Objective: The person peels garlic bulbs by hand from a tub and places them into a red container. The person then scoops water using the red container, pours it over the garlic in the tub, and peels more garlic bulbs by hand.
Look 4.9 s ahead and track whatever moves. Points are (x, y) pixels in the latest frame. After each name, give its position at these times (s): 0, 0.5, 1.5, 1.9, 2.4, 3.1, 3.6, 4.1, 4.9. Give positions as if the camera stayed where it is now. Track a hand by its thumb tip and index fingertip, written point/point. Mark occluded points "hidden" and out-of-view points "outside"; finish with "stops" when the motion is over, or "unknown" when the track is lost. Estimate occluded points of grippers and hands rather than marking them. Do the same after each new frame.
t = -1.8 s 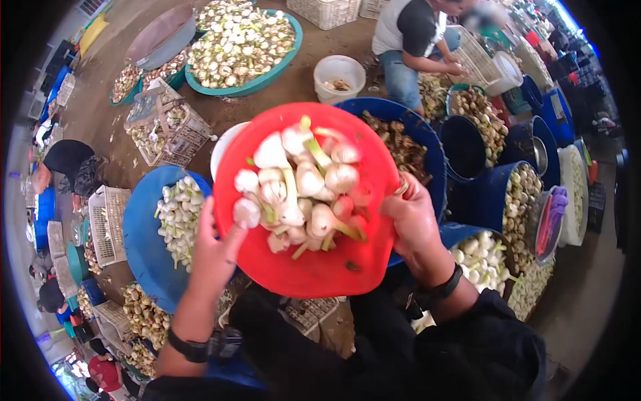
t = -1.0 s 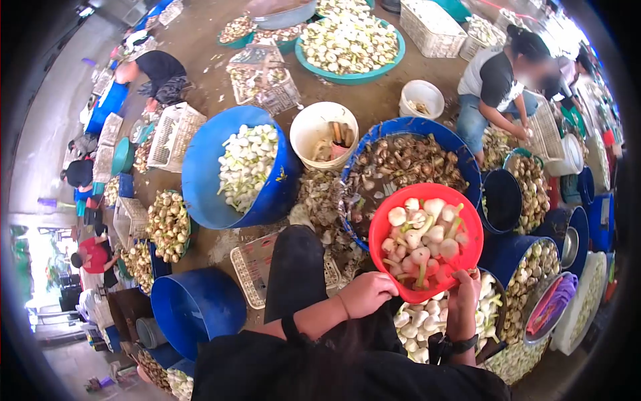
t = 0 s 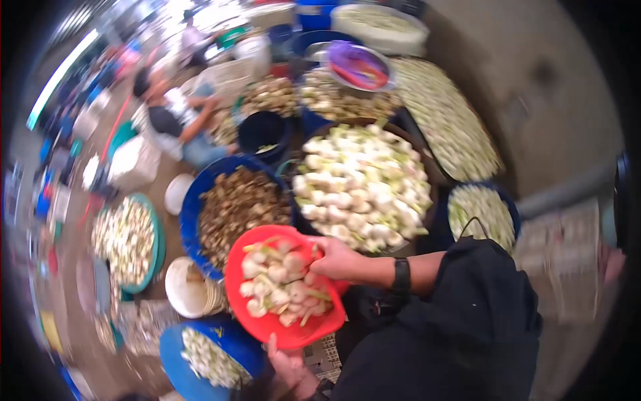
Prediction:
red plastic bucket: (285, 287) (467, 290) (500, 235) (508, 230) (536, 222) (535, 202) (501, 193) (484, 199) (475, 204)
batch of peeled garlic bulbs: (282, 282) (468, 286) (515, 226) hidden hidden hidden hidden hidden hidden
left hand: (271, 332)/(268, 319) (433, 307)/(430, 302) (494, 214)/(488, 214) (505, 204)/(498, 203) (559, 232)/(557, 209) (518, 217)/(514, 212) (494, 186)/(487, 187) (491, 192)/(483, 192) (487, 204)/(481, 203)
right hand: (308, 265)/(301, 254) (482, 328)/(487, 303) (512, 244)/(507, 246) (517, 242)/(512, 243) (527, 251)/(521, 246) (539, 213)/(545, 202) (513, 206)/(519, 210) (503, 216)/(502, 223) (494, 223)/(491, 229)

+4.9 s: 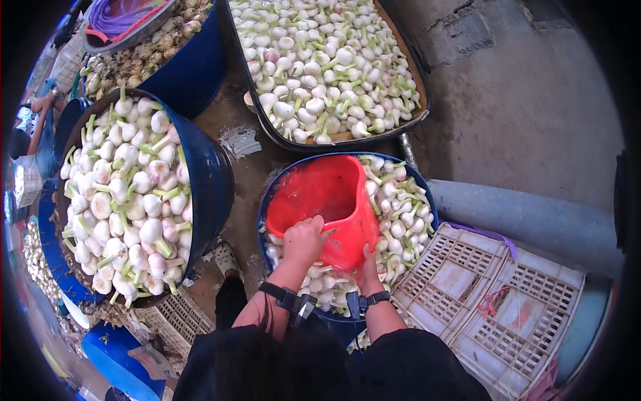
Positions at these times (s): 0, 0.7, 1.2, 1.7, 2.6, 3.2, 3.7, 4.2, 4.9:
red plastic bucket: (324, 209) (322, 207) (318, 208) (316, 208) (314, 208) (314, 208) (334, 227) (302, 292) hidden
left hand: (333, 229)/(316, 228) (323, 225)/(307, 223) (310, 226)/(299, 224) (306, 226)/(297, 222) (301, 228)/(292, 224) (327, 252)/(318, 232) (366, 280)/(369, 264) (360, 364)/(361, 350) unknown
right hand: (366, 242)/(366, 240) (360, 241)/(362, 241) (355, 242)/(362, 240) (352, 241)/(360, 237) (348, 241)/(363, 239) (361, 236)/(353, 232) unknown

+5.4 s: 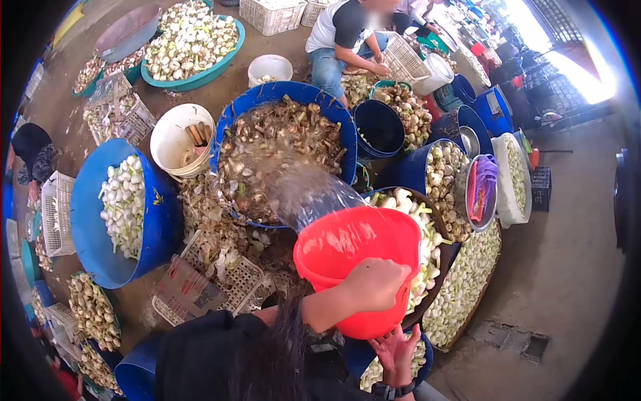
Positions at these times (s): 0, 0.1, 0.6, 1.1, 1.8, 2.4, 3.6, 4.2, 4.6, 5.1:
red plastic bucket: (359, 266) (356, 266) (369, 211) (450, 246) (417, 389) (412, 356) (401, 349) stops
left hand: (390, 287)/(393, 279) (386, 275)/(388, 268) (323, 190)/(327, 190) (406, 254)/(404, 249) (430, 400)/(430, 397) (430, 364)/(428, 361) (414, 352)/(411, 349) stops
right hand: (419, 323)/(391, 311) (422, 322)/(392, 311) (440, 290)/(445, 248) (481, 316)/(503, 296) outside (412, 376)/(407, 380) (396, 363)/(392, 370) stops

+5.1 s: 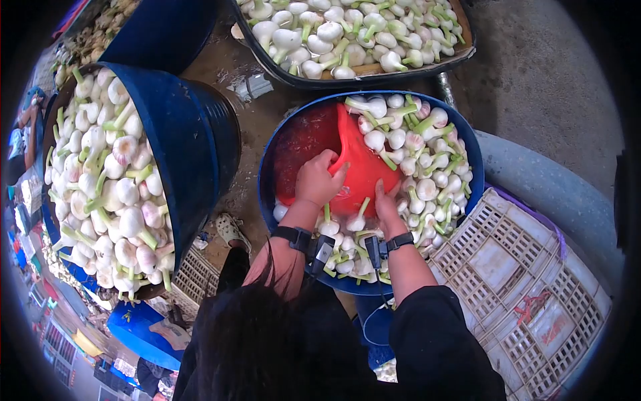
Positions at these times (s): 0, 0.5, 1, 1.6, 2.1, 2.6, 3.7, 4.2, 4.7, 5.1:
red plastic bucket: (337, 161) (344, 177) (338, 235) (133, 306) (97, 310) (72, 324) hidden outside (405, 299) (82, 340)
left hand: (345, 163)/(335, 158) (395, 233)/(398, 212) (398, 343)/(394, 340) outside unknown
right hand: (379, 179)/(398, 178) (397, 202)/(386, 199) (413, 290)/(392, 278) (256, 393)/(222, 353) outside/(169, 377) outside/(119, 376) unknown

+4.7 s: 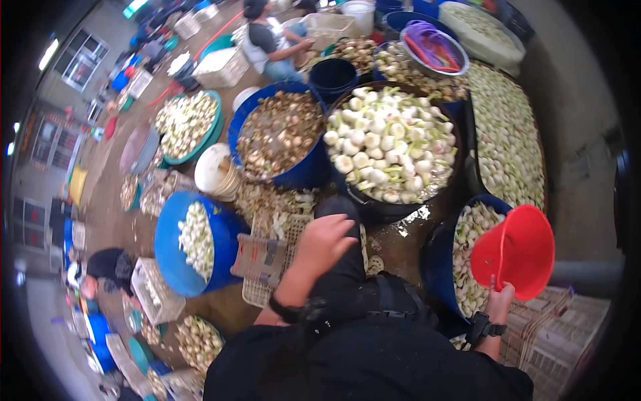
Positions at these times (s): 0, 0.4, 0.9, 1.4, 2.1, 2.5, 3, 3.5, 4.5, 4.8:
red plastic bucket: (515, 254) (485, 153) (227, 136) (185, 144) (193, 151) (212, 168) stops
garlic bulb with short stalk: hidden hidden hidden hidden (258, 162) (258, 162) (260, 161) (242, 158) (245, 163) (245, 163)
left hand: (352, 239)/(349, 220) (247, 247)/(241, 243) (204, 171)/(208, 167) (181, 165)/(183, 162) (188, 170)/(192, 168) (201, 178)/(207, 182) (227, 146)/(229, 147) (240, 153)/(243, 154) (242, 158)/(247, 156) (241, 165)/(243, 154)
right hand: (503, 279)/(503, 276) (488, 209)/(489, 198) (263, 152)/(266, 136) (258, 165)/(266, 160) (263, 180)/(273, 177) (257, 169)/(265, 172) (265, 154)/(269, 154) (240, 164)/(244, 165) (245, 161)/(247, 163) (251, 158)/(249, 161)

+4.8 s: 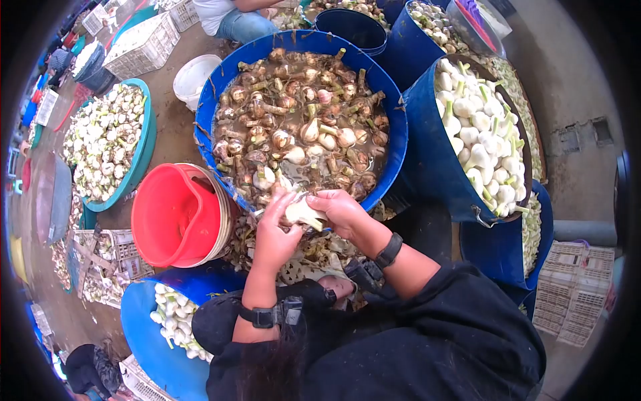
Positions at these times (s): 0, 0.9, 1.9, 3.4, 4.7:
garlic bulb with long green stalk: hidden hidden hidden (287, 191) (288, 217)
left hand: (295, 219)/(293, 191) (302, 222)/(304, 219) (295, 221)/(290, 224) (198, 231)/(185, 225) (279, 217)/(275, 202)
right hand: (306, 195)/(303, 202) (313, 211)/(320, 210) (311, 217)/(316, 218) (295, 186)/(296, 180) (310, 212)/(302, 216)

